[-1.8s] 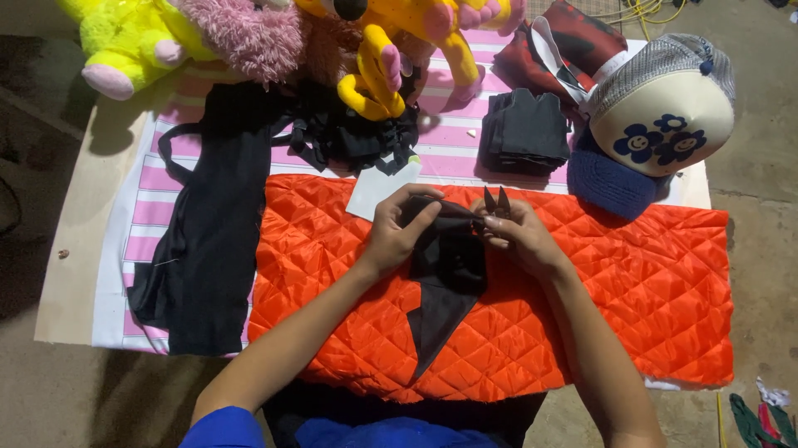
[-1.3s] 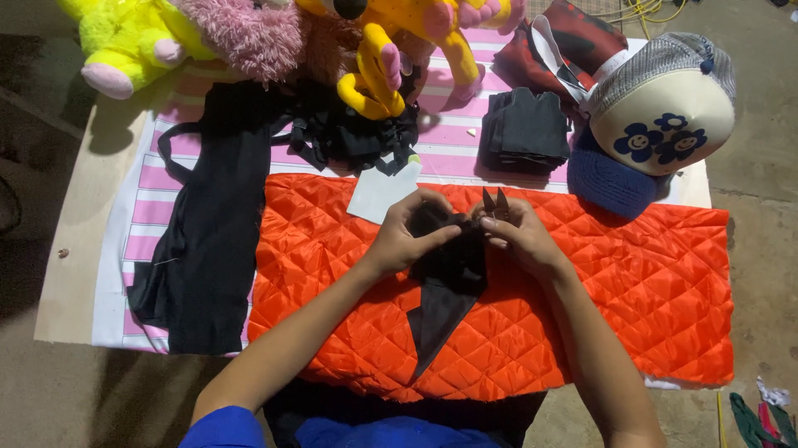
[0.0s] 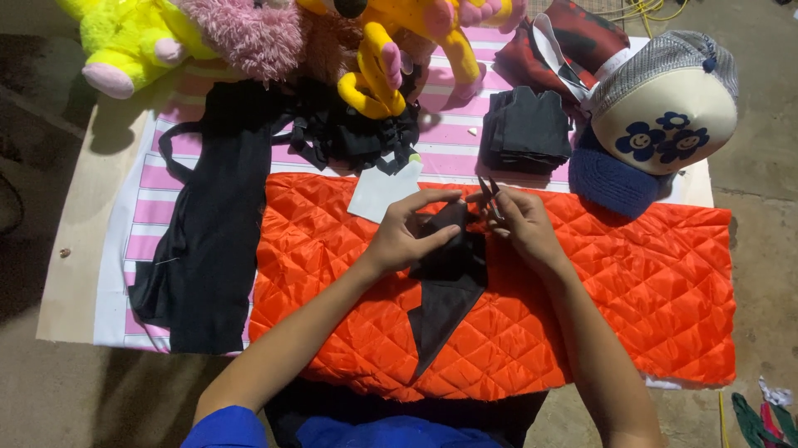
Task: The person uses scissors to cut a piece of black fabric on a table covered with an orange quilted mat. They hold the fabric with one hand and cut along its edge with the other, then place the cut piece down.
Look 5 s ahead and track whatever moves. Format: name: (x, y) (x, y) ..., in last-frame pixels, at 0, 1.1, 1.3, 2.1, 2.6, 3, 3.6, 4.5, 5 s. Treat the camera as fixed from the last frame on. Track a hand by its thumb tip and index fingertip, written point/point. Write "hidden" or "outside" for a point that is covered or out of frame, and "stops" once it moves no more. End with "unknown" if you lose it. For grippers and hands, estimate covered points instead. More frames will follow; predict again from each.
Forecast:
thread snip scissors: (493, 202) (477, 211) (476, 211) (506, 192) (515, 190) (495, 226) stops
small black fabric cutout: (446, 215) (446, 218) (445, 217) (457, 211) (462, 208) (441, 202) (459, 207) (499, 285) (581, 82)
left hand: (460, 231)/(461, 191) (461, 231)/(464, 190) (462, 232)/(464, 191) (447, 219)/(437, 165) (459, 230)/(460, 193) (434, 197)/(437, 190) (452, 223)/(457, 208) (479, 286)/(485, 280) (556, 92)/(569, 76)
right hand: (495, 191)/(474, 199) (465, 217)/(470, 244) (466, 217)/(469, 244) (481, 195)/(481, 202) (488, 199)/(489, 197) (474, 238)/(462, 225) (480, 208)/(467, 199) (537, 287)/(521, 282) (621, 96)/(617, 89)

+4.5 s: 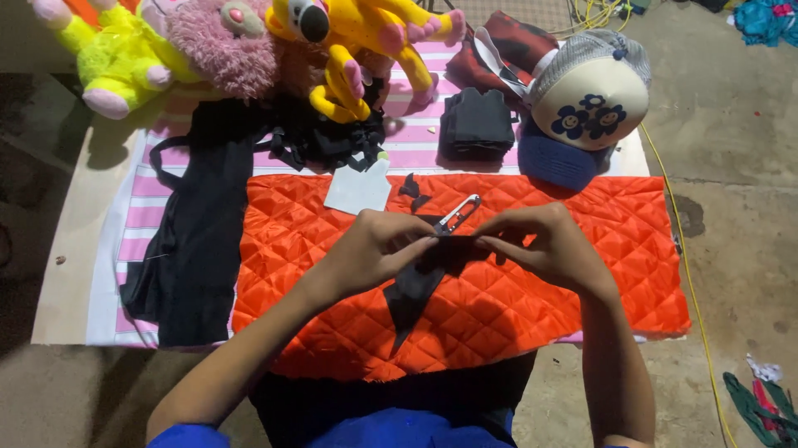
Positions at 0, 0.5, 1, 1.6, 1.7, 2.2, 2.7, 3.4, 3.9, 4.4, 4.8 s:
thread snip scissors: (458, 215) (458, 215) (458, 215) (458, 215) (458, 215) (470, 217) (498, 213) stops
pointed black fabric piece: (415, 286) (415, 286) (415, 286) (415, 286) (415, 286) (416, 270) (409, 263) (417, 283) (415, 284) (418, 266) (422, 258)
small black fabric cutout: (455, 246) (506, 74) (479, 111) (477, 118) stops
left hand: (434, 242)/(439, 238) (484, 81)/(492, 67) (458, 128)/(459, 127) (454, 172)/(448, 160) (444, 197)/(433, 183) (401, 233)/(398, 230) (412, 298)/(406, 272) (414, 287)/(412, 263) (412, 227)/(415, 221) (415, 239)/(415, 224) (431, 280)/(429, 240)
right hand: (483, 240)/(469, 236) (533, 78)/(530, 73) (501, 133)/(496, 125) (476, 200)/(470, 177) (469, 226)/(453, 200) (473, 228)/(467, 212) (430, 265)/(429, 241) (434, 232)/(428, 208) (410, 252)/(411, 220) (417, 194)/(410, 191) (461, 187)/(454, 180)

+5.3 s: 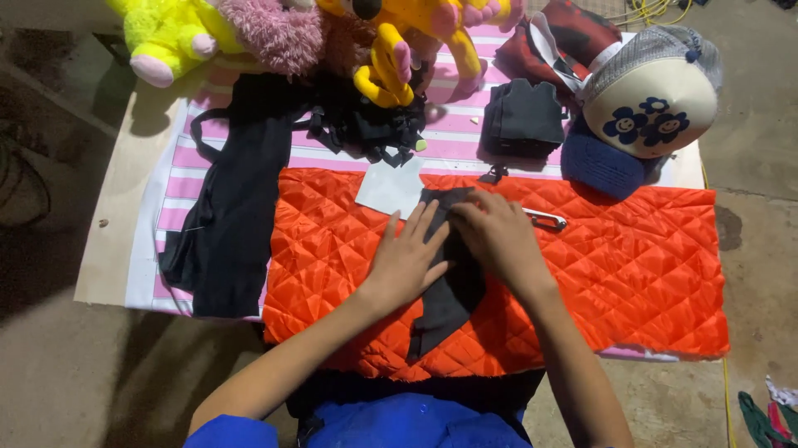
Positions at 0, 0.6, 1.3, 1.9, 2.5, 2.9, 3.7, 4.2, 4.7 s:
white paper pattern template: (390, 185) (389, 181) (448, 208) (447, 213) (446, 217) stops
left hand: (447, 265)/(448, 226) (412, 219)/(416, 195) (455, 242)/(454, 219) (449, 236)/(446, 208) (447, 234)/(446, 210) (446, 232)/(446, 208) (444, 233)/(445, 211) (447, 235)/(445, 205) (449, 240)/(444, 207)
right hand: (454, 224)/(452, 211) (444, 235)/(443, 212) (466, 203)/(474, 202) (459, 207)/(468, 198) (469, 204)/(470, 198) (470, 203)/(468, 197) (469, 204)/(467, 198) (466, 204)/(466, 198) (461, 209)/(464, 198)

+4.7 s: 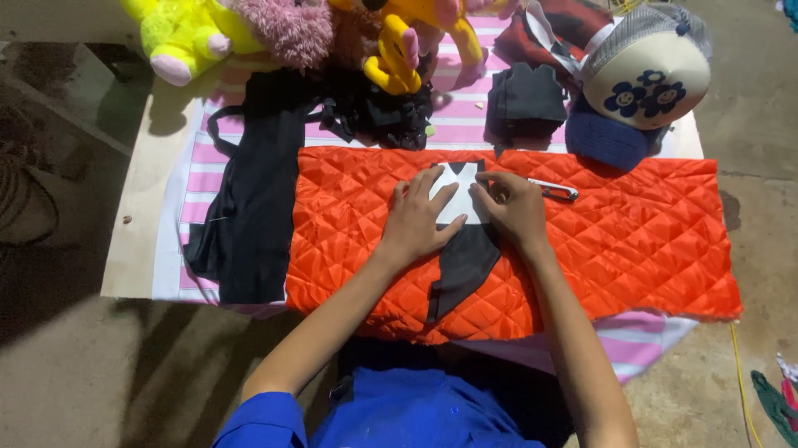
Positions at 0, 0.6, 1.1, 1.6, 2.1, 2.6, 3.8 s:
white paper pattern template: (456, 194) (457, 196) (460, 193) (466, 193) (461, 189) (463, 191) (445, 181)
left hand: (464, 218)/(457, 187) (465, 211)/(455, 177) (465, 210)/(457, 176) (465, 200)/(460, 170) (457, 194)/(452, 171) (451, 184)/(454, 172) (431, 172)/(442, 150)
right hand: (474, 187)/(477, 178) (470, 195)/(476, 173) (473, 192)/(478, 169) (478, 185)/(480, 170) (472, 182)/(474, 171) (477, 186)/(476, 173) (450, 218)/(455, 187)

